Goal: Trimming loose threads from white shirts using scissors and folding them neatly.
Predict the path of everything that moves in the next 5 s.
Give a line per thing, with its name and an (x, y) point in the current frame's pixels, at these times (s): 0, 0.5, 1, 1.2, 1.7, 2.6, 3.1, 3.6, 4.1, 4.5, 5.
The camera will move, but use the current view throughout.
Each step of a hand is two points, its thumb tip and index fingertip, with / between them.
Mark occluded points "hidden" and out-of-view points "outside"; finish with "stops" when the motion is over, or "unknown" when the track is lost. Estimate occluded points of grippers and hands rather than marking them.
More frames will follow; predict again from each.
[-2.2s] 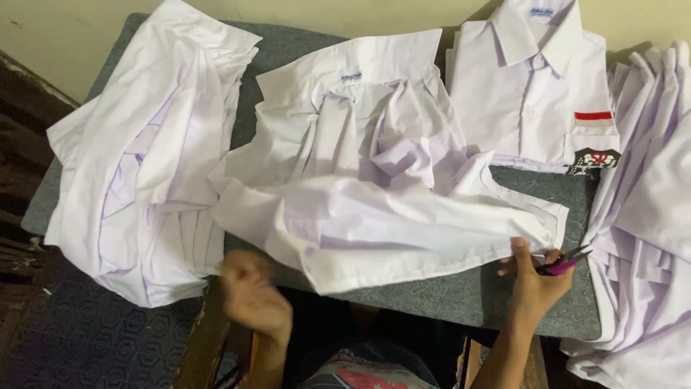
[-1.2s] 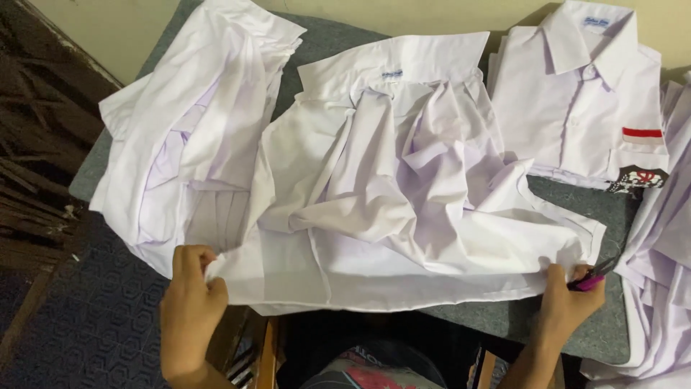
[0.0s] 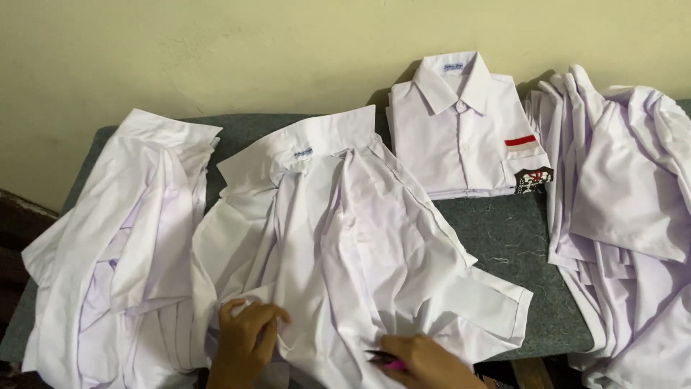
white short-sleeved shirt: (340, 259) (337, 261) (342, 260) (342, 257) (341, 264) (343, 268) (343, 263) (338, 272) (341, 271) (351, 268) (356, 265)
pink and black thread snips: (387, 361) (456, 279) (483, 265) (502, 266) (488, 265) (479, 254) (459, 227) (462, 232) (473, 232) (503, 193) (486, 202)
left hand: (274, 321)/(288, 327) (339, 300)/(384, 283) (354, 300)/(360, 310) (340, 310)/(352, 322) (352, 317)/(365, 315) (359, 295)/(360, 269) (308, 289)/(311, 271) (233, 292)/(224, 273) (217, 291)/(206, 271) (200, 287)/(202, 272) (218, 286)/(220, 277)
right hand: (379, 368)/(377, 356) (444, 277)/(445, 278) (454, 259)/(474, 270) (466, 262)/(486, 275) (457, 279)/(480, 273) (454, 261)/(476, 266) (437, 235)/(452, 234) (439, 241)/(455, 245) (447, 236)/(466, 242) (477, 199)/(493, 200) (457, 204)/(468, 197)

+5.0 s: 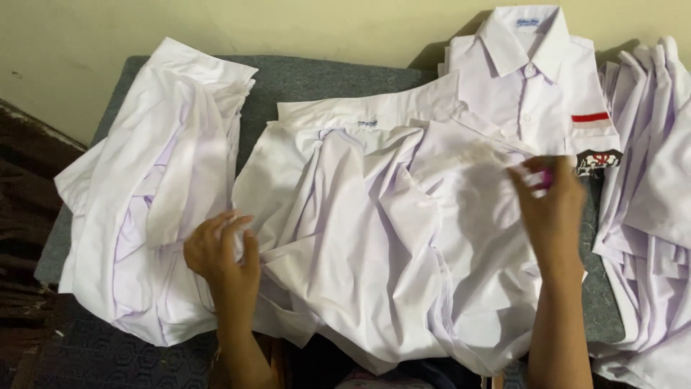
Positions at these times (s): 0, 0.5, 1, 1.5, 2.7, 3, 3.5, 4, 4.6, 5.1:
white short-sleeved shirt: (389, 227) (392, 230) (394, 225) (389, 227) (400, 221) (400, 218) (416, 215) (409, 221) (418, 207) (438, 210)
pink and black thread snips: (545, 177) (451, 212) (446, 232) (455, 234) (480, 267) (518, 277) (638, 289) (552, 265) (467, 242) (496, 232)
left hand: (252, 230)/(254, 222) (402, 220)/(405, 214) (405, 204)/(406, 198) (396, 219)/(393, 207) (397, 107)/(409, 109) (388, 104)/(404, 107) (458, 105)/(460, 104) (305, 165)/(292, 169) (312, 123)/(317, 135) (341, 128)/(321, 105)
right hand: (510, 176)/(525, 169) (426, 231)/(443, 221) (423, 243)/(439, 235) (425, 243)/(441, 239) (451, 271)/(477, 274) (475, 277)/(490, 276) (590, 257)/(610, 270) (418, 258)/(430, 242) (454, 226)/(460, 231) (481, 214)/(491, 207)

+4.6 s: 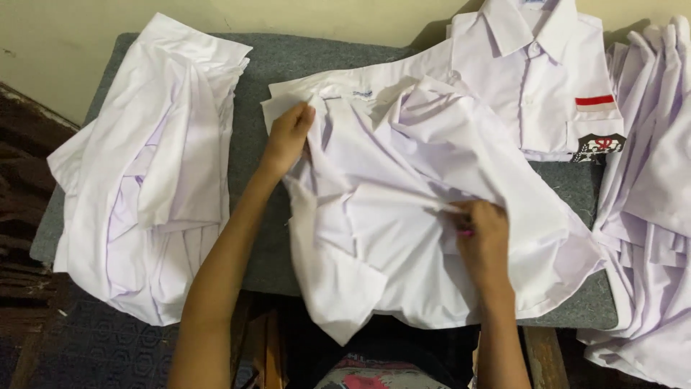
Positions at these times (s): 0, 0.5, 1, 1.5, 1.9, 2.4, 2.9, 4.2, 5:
white short-sleeved shirt: (416, 194) (436, 198) (431, 199) (417, 214) (422, 203) (421, 204) (430, 190) (426, 183) (431, 187)
pink and black thread snips: (465, 230) (495, 220) (388, 221) (389, 295) (413, 280) (429, 261) (415, 244) (412, 300) (441, 286)
left hand: (310, 107)/(314, 120) (338, 112)/(317, 87) (353, 280)/(341, 283) (334, 215)/(336, 220) (356, 199)/(352, 203) (349, 167)/(357, 164) (365, 82)/(375, 84) (349, 96)/(358, 95) (348, 99)/(355, 101)
right hand: (452, 215)/(458, 219) (480, 203)/(491, 195) (374, 242)/(394, 228) (375, 302)/(383, 289) (389, 277)/(401, 276) (394, 261)/(398, 259) (378, 251)/(384, 246) (391, 286)/(404, 286) (405, 281)/(414, 272)

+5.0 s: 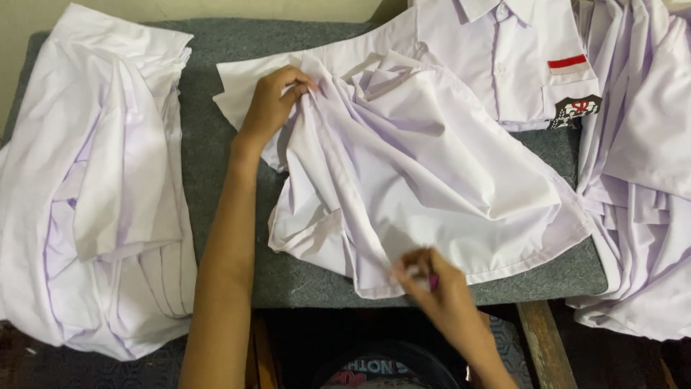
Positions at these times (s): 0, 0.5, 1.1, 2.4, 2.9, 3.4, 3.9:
white short-sleeved shirt: (410, 173) (412, 165) (405, 162) (401, 152) (403, 161) (403, 164) (403, 168)
pink and black thread snips: (432, 277) (382, 173) (405, 171) (401, 175) (401, 173) (371, 197) (419, 249)
left hand: (309, 83)/(317, 85) (356, 150)/(349, 154) (354, 180)/(347, 183) (349, 188)/(339, 185) (313, 197)/(304, 199) (316, 191)/(311, 194) (277, 133)/(271, 139)
right hand: (393, 277)/(402, 266) (352, 191)/(368, 184) (364, 187)/(395, 183) (362, 190)/(391, 189) (362, 185)/(391, 186) (364, 202)/(370, 190) (397, 255)/(398, 251)

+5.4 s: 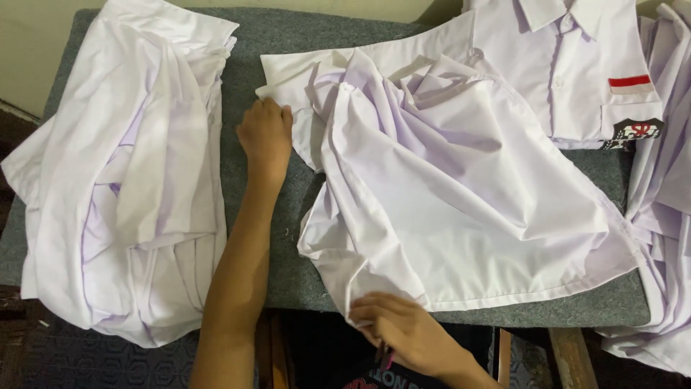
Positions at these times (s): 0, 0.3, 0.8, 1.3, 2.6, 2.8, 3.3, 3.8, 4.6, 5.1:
white short-sleeved shirt: (437, 178) (434, 177) (408, 187) (409, 190) (424, 180) (424, 177) (424, 178) (428, 182) (435, 186) (440, 188)
pink and black thread snips: (384, 354) (368, 334) (369, 373) (371, 374) (540, 270) (556, 271) (606, 301) (643, 290) (633, 278) (571, 288)
left hand: (288, 107)/(271, 111) (292, 114)/(269, 130) (227, 68)/(232, 76) (229, 70)/(223, 71) (249, 78)/(260, 74) (245, 67)/(249, 80) (236, 85)/(230, 100) (281, 96)/(241, 122) (292, 83)/(278, 101) (326, 97)/(319, 111)
right hand: (370, 336)/(367, 329) (367, 332)/(373, 322) (362, 377)/(327, 357) (348, 361)/(334, 363) (492, 247)/(521, 274) (500, 248)/(535, 274) (540, 267)/(580, 302) (587, 256)/(614, 288) (584, 253)/(588, 264) (533, 272)/(540, 283)

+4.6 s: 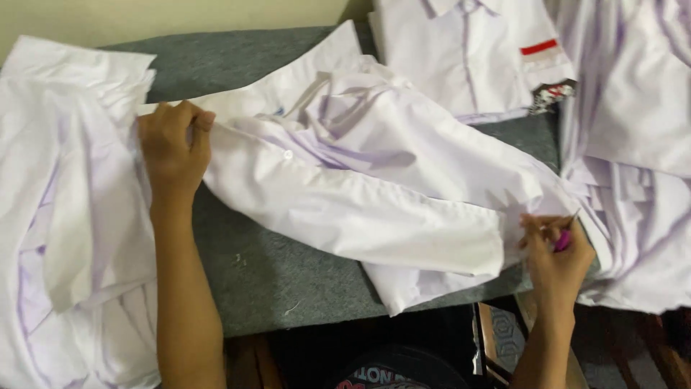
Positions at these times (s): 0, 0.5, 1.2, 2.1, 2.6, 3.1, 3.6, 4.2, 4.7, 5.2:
white short-sleeved shirt: (373, 184) (379, 185) (360, 190) (360, 191) (322, 220) (364, 219) (368, 224) (382, 232) (343, 211) (342, 232)
pink and black thread snips: (564, 237) (511, 258) (564, 199) (536, 203) stops
left hand: (209, 110)/(200, 130) (245, 118)/(243, 132) (228, 121)/(237, 131) (205, 100)/(207, 113) (6, 210)/(7, 208) (229, 150)/(223, 155) (205, 187)/(194, 212) (234, 226)/(228, 264) (170, 207)/(169, 217) (167, 223)/(143, 205)
right hand: (524, 219)/(530, 229) (484, 247)/(491, 256) (543, 198)/(564, 196) (443, 307)/(449, 281) (514, 232)/(510, 216) (594, 202)/(585, 173) (579, 252)/(558, 229) (396, 300)/(386, 290) (348, 362)/(347, 363) (297, 380)/(287, 378)

